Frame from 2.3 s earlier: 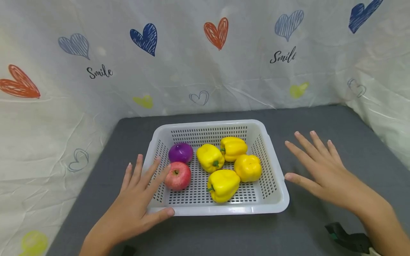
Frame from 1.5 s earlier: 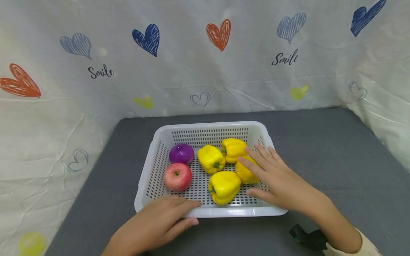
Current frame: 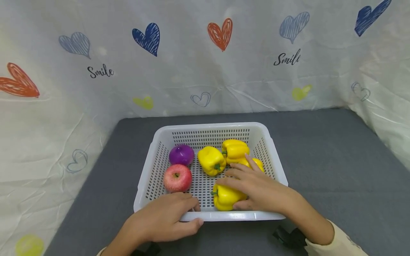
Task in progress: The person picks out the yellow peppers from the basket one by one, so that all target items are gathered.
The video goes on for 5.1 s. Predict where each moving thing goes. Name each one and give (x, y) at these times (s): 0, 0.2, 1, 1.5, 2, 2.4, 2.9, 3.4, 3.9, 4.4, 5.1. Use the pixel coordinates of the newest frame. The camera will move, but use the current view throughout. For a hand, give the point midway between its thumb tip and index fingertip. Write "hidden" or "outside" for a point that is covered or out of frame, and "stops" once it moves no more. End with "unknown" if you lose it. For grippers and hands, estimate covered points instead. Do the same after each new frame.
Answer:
yellow bell pepper: (229, 195) (230, 194) (246, 173) (278, 148) (290, 137) (292, 137) (289, 168) stops
yellow bell pepper: (254, 167) (254, 167) (254, 167) (254, 167) (254, 167) (254, 167) (254, 167) (254, 167) (250, 175) (248, 182) (248, 190)
right hand: (223, 197) (222, 194) (249, 174) (280, 151) (293, 141) (293, 139) (293, 147) (266, 155) (242, 179) (238, 184) (240, 192)

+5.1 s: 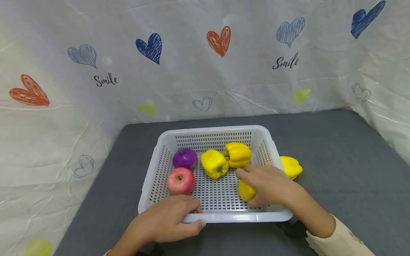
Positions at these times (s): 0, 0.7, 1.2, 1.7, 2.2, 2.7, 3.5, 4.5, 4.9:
yellow bell pepper: (249, 188) (243, 188) (236, 186) (241, 190) (241, 189) (250, 176) (297, 146) (299, 159) (300, 159)
right hand: (243, 193) (234, 191) (229, 186) (234, 194) (235, 194) (244, 178) (293, 147) (286, 150) (276, 142)

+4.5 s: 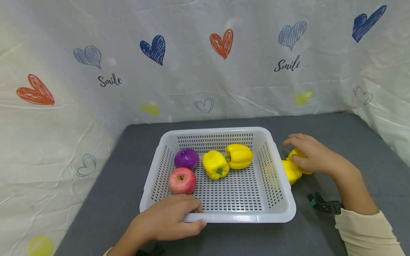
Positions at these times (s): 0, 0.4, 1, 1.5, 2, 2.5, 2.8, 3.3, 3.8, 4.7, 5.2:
yellow bell pepper: (239, 156) (239, 156) (238, 157) (243, 193) (244, 195) (245, 194) (245, 194) (250, 194) (260, 192) (275, 192) (296, 187)
right hand: (287, 151) (278, 144) (244, 163) (237, 172) (231, 197) (236, 196) (236, 198) (241, 198) (250, 194) (266, 196) (287, 189)

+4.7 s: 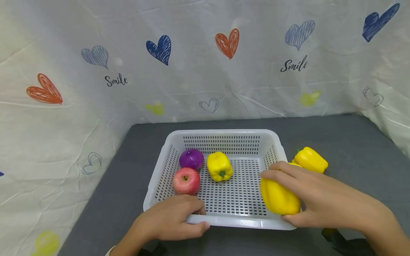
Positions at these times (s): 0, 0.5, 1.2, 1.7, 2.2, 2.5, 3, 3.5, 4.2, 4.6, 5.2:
yellow bell pepper: (281, 194) (303, 194) (324, 187) (329, 182) (356, 198) stops
right hand: (271, 198) (292, 192) (314, 190) (319, 187) (312, 183) (312, 185) (309, 186) (297, 179) (284, 164) (266, 160) (243, 162)

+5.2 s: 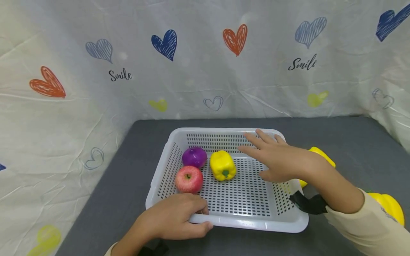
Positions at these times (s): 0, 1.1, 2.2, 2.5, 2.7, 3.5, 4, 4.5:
yellow bell pepper: (223, 165) (224, 170) (238, 182) (239, 183) (235, 181) (244, 183) (265, 192) hidden
right hand: (248, 163) (221, 176) (229, 187) (230, 187) (226, 186) (227, 186) (253, 198) unknown

